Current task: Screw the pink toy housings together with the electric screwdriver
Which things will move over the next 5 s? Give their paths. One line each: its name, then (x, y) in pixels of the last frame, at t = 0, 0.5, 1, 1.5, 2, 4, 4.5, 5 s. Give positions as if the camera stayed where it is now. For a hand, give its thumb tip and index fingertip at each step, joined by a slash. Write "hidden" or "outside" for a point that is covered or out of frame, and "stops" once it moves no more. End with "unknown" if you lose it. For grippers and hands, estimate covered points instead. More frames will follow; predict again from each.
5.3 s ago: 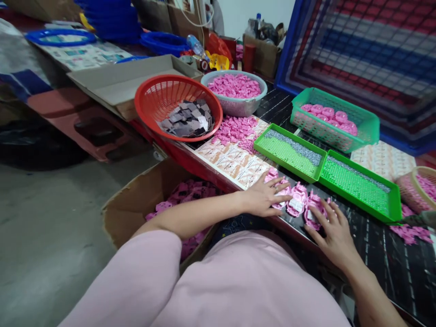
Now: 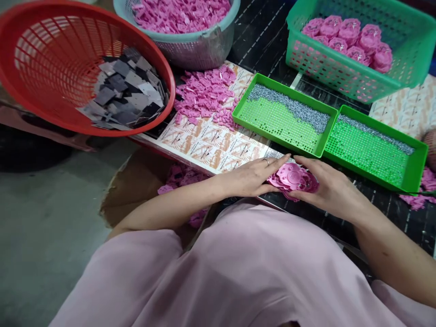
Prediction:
pink toy housing: hidden (292, 181) (292, 170) (280, 171) (254, 159) (239, 157) stops
pink toy housing: hidden hidden (298, 190) (302, 185) (276, 182) stops
pink toy housing: (293, 177) (340, 190) (345, 194) (345, 194) (345, 189) (340, 202) stops
left hand: (280, 190)/(293, 155) (281, 189)/(297, 159) (282, 182)/(287, 151) (278, 183)/(271, 156) (259, 169)/(246, 142) (228, 149)/(232, 137) (218, 147)/(226, 139) (219, 148)/(225, 140)
right hand: (292, 190)/(295, 157) (332, 196)/(344, 179) (308, 202)/(315, 180) (297, 194)/(306, 178) (336, 198)/(351, 184) (426, 44)/(424, 46) unknown

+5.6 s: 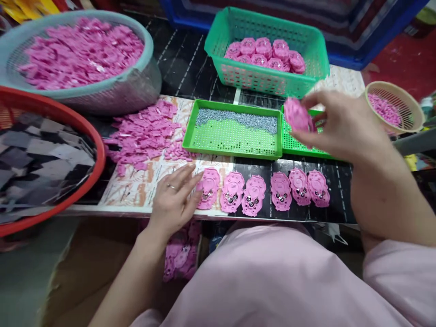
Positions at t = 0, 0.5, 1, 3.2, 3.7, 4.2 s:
pink toy housing: (298, 118) (344, 185) (348, 191) hidden hidden hidden
stack of grey plates: hidden hidden hidden hidden outside (61, 124)
left hand: (198, 191)/(204, 174) (236, 208)/(236, 184) (250, 213)/(248, 185) (29, 157)/(18, 140) outside (61, 125)/(53, 111)
right hand: (297, 127)/(302, 101) (335, 186)/(342, 178) (306, 205)/(308, 179) unknown

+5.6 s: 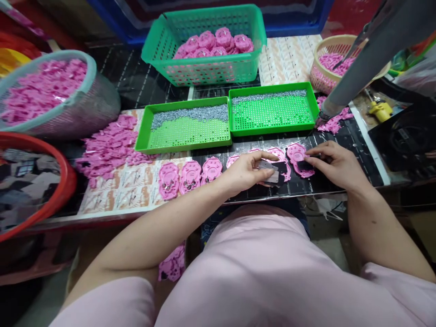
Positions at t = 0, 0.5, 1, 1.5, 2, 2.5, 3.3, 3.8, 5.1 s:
stack of grey plates: (270, 172) (266, 177) (272, 203) (261, 187) (259, 189) (248, 201) (224, 188) (229, 191) (206, 208)
small black plate: hidden (296, 167) (306, 168) stops
small light grey plate: hidden hidden hidden hidden hidden (284, 176) (268, 178) (257, 175) (257, 175)
left hand: (279, 174)/(277, 161) (275, 180)/(278, 168) (283, 202)/(287, 195) (263, 178)/(262, 176) (265, 190)/(266, 177) (255, 200)/(259, 190) (232, 198)/(231, 179) (232, 191)/(234, 176) (210, 203)/(215, 206)
right hand: (307, 159)/(306, 155) (300, 162)/(299, 163) (293, 195)/(283, 193) (296, 176)/(286, 172) (283, 187)/(273, 175) (289, 177)/(283, 174) (274, 183)/(263, 179) (258, 195)/(243, 194) (223, 188)/(214, 184)

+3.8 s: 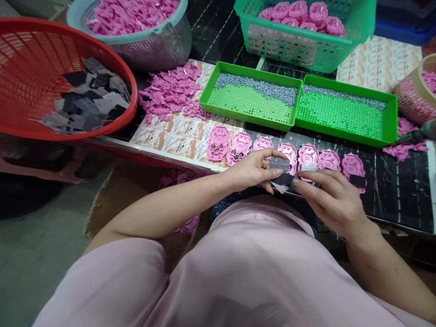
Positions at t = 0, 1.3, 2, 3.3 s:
stack of grey plates: (281, 173) (260, 180) (238, 171) (215, 162)
left hand: (290, 174)/(287, 161) (268, 177)/(263, 181) (238, 174)/(242, 158) (207, 158)/(212, 146)
right hand: (306, 188)/(299, 181) (280, 168)/(270, 161) (275, 164)/(262, 158) (236, 168)/(230, 161)

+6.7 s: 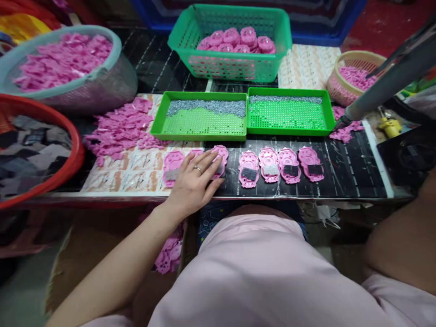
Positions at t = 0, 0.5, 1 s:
pink toy housing: (311, 163) (311, 163) (313, 150)
grey electric screwdriver: (388, 84) (431, 28) outside
left hand: (223, 177)/(227, 158) (320, 181)/(318, 159) (313, 167)/(317, 154)

